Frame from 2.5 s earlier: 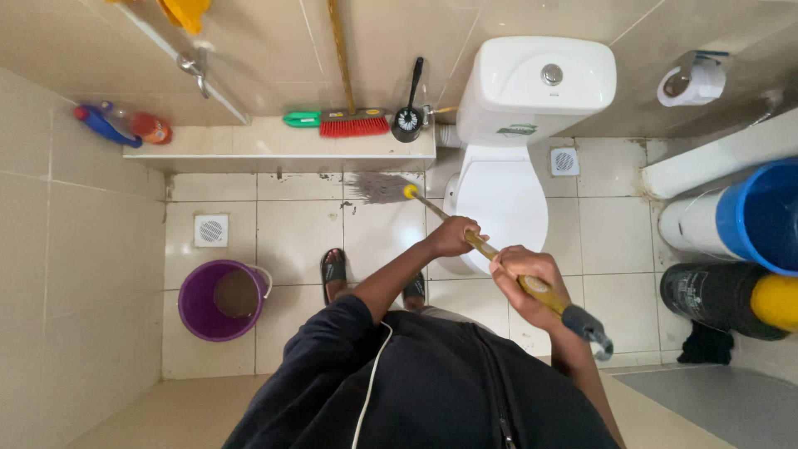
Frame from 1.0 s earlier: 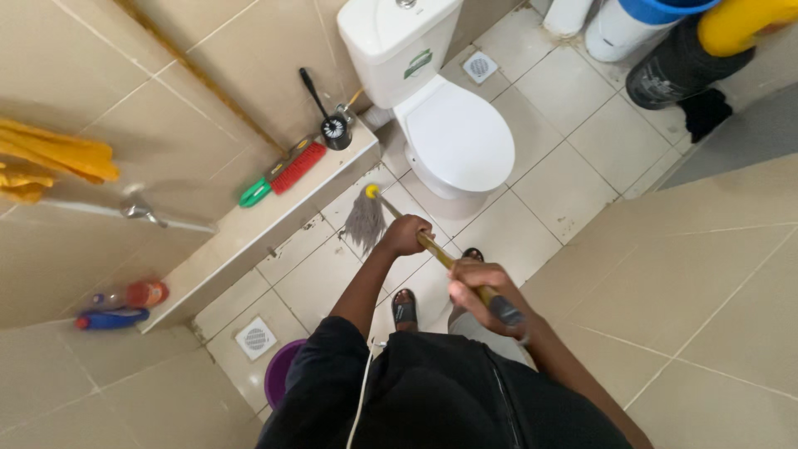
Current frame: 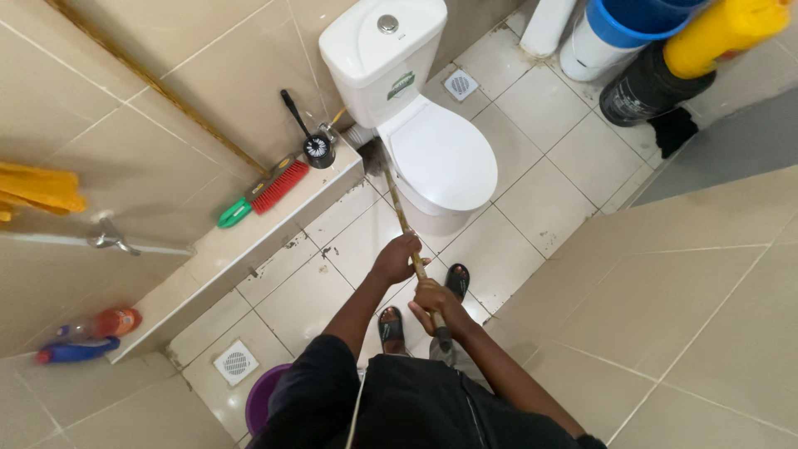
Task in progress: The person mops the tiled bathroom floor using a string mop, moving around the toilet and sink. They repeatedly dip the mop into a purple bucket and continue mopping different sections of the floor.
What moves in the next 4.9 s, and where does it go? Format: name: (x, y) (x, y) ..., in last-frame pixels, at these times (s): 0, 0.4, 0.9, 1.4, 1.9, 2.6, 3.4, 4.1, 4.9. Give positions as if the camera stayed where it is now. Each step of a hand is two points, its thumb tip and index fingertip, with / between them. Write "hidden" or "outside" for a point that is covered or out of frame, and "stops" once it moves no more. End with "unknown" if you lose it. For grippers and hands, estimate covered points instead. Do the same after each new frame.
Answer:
string mop with yellow wooden handle: (405, 228) (412, 222) (414, 230) (387, 240) (417, 237) (380, 271) (448, 233) (477, 232) (360, 304)
left hand: (428, 257)/(415, 250) (443, 248)/(432, 253) (448, 259)/(442, 258) (408, 267)/(400, 267) (445, 265)/(437, 261) (422, 282)/(413, 281) (480, 239)/(478, 232) (512, 239)/(506, 233) (399, 298)/(387, 306)
right hand: (410, 299)/(422, 309) (433, 287)/(442, 304) (464, 278)/(466, 298) (384, 309)/(405, 322) (448, 287)/(458, 307) (450, 286)/(453, 304) (510, 248)/(520, 265) (557, 218)/(549, 239) (395, 361)/(416, 342)

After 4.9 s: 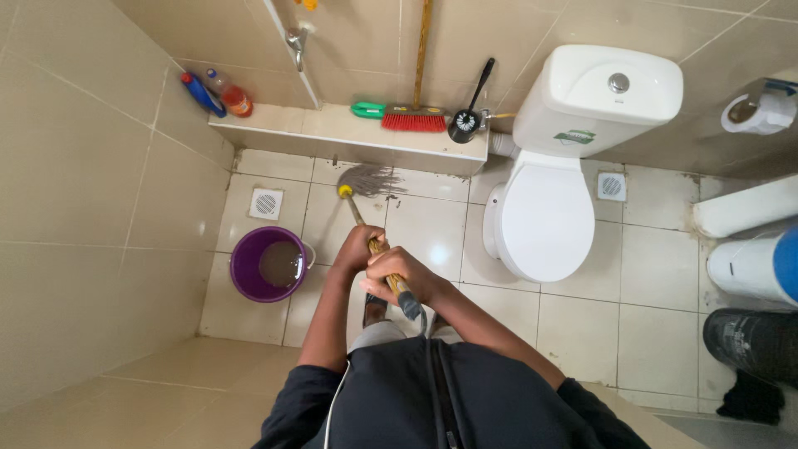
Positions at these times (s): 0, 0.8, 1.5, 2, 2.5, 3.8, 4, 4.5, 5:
string mop with yellow wooden handle: (362, 224) (525, 220) (349, 211) (406, 206) (507, 239) (495, 234) (523, 241) (425, 222) (411, 237)
left hand: (387, 249)/(373, 247) (550, 247)/(543, 243) (383, 220)/(376, 221) (439, 212)/(431, 213) (513, 256)/(503, 245) (509, 242)/(503, 239) (534, 258)/(528, 249) (443, 232)/(438, 227) (443, 244)/(423, 238)
right hand: (365, 285)/(393, 284) (621, 232)/(602, 257) (414, 227)/(414, 241) (465, 221)/(473, 244) (530, 236)/(525, 268) (532, 260)/(527, 276) (548, 253)/(538, 260) (480, 233)/(466, 243) (455, 226)/(463, 243)

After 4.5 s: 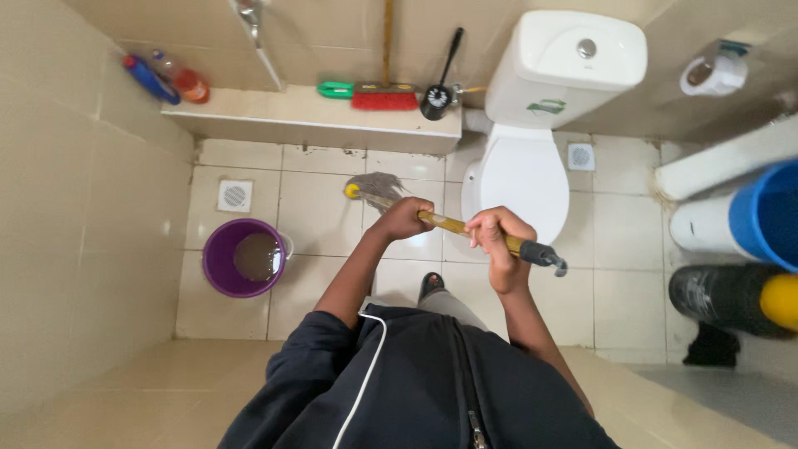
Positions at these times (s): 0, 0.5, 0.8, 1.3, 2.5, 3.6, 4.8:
string mop with yellow wooden handle: (420, 215) (405, 230) (464, 202) (495, 182) (502, 217) (634, 286) (700, 336)
left hand: (432, 228)/(427, 223) (432, 240)/(412, 234) (475, 206)/(466, 204) (508, 189)/(496, 186) (496, 197)/(490, 203) (603, 256)/(595, 266) (668, 291)/(657, 305)
right hand: (486, 218)/(470, 230) (460, 212)/(464, 231) (520, 194)/(527, 214) (545, 150)/(545, 170) (566, 243)/(574, 241) (755, 308)/(749, 317) outside

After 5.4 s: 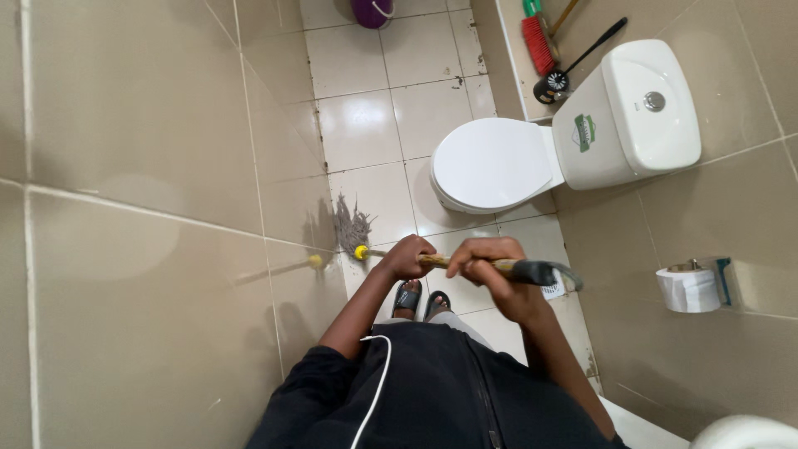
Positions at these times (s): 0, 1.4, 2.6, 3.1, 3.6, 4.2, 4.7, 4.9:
string mop with yellow wooden handle: (421, 259) (442, 266) (372, 230) (368, 242) (380, 215) (359, 198) (384, 218) (391, 201)
left hand: (437, 260)/(427, 263) (460, 259)/(445, 264) (400, 234)/(389, 241) (366, 241)/(362, 238) (398, 207)/(403, 212) (381, 220)/(365, 207) (432, 233)/(408, 233) (421, 201)/(422, 208)
right hand: (476, 266)/(457, 275) (456, 317)/(447, 319) (408, 295)/(399, 282) (398, 276)/(400, 284) (419, 233)/(412, 239) (383, 242)/(373, 238) (442, 263)/(428, 252) (438, 219)/(423, 216)

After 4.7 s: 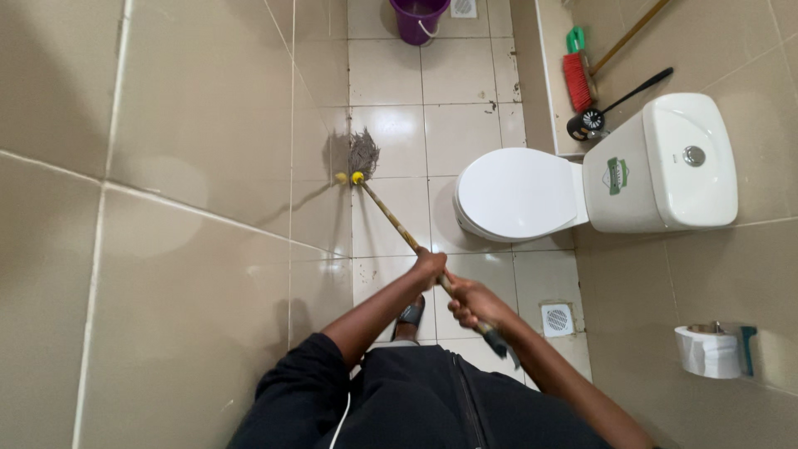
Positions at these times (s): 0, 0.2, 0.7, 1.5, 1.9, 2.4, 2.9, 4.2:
string mop with yellow wooden handle: (401, 232) (412, 216) (389, 243) (423, 221) (404, 171) (398, 147) (401, 162) (437, 317)
left hand: (447, 255)/(422, 251) (440, 220)/(440, 227) (392, 251)/(383, 249) (461, 243)/(438, 253) (433, 204)/(419, 214) (426, 187)/(411, 186) (434, 209)/(426, 208) (488, 329)/(471, 331)
right hand: (457, 288)/(443, 274) (459, 242)/(444, 236) (409, 330)/(415, 327) (438, 279)/(458, 294) (410, 246)/(426, 255) (407, 210)/(424, 219) (439, 215)/(450, 229) (533, 362)/(550, 383)

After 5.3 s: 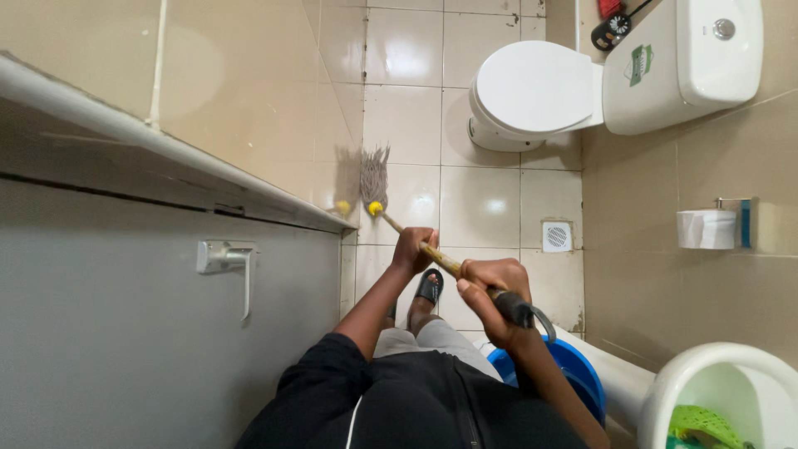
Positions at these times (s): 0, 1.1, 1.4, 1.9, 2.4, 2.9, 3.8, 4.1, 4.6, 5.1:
string mop with yellow wooden handle: (424, 247) (383, 274) (383, 247) (395, 264) (387, 208) (429, 222) (429, 216) (459, 263) (431, 176) (504, 255)
left hand: (438, 231)/(430, 245) (407, 251)/(399, 264) (406, 230)/(396, 240) (418, 244)/(410, 258) (408, 192)/(401, 207) (444, 223)/(433, 232) (451, 220)/(431, 222) (463, 271)/(465, 258) (452, 188)/(439, 172) (503, 262)/(493, 261)
right hand: (465, 283)/(488, 298) (402, 344)/(427, 352) (401, 332)/(425, 339) (454, 285)/(476, 306) (406, 254)/(430, 267) (503, 226)/(525, 244) (477, 238)/(490, 255) (518, 249)/(540, 272) (438, 238)/(455, 250) (602, 251)/(600, 279)

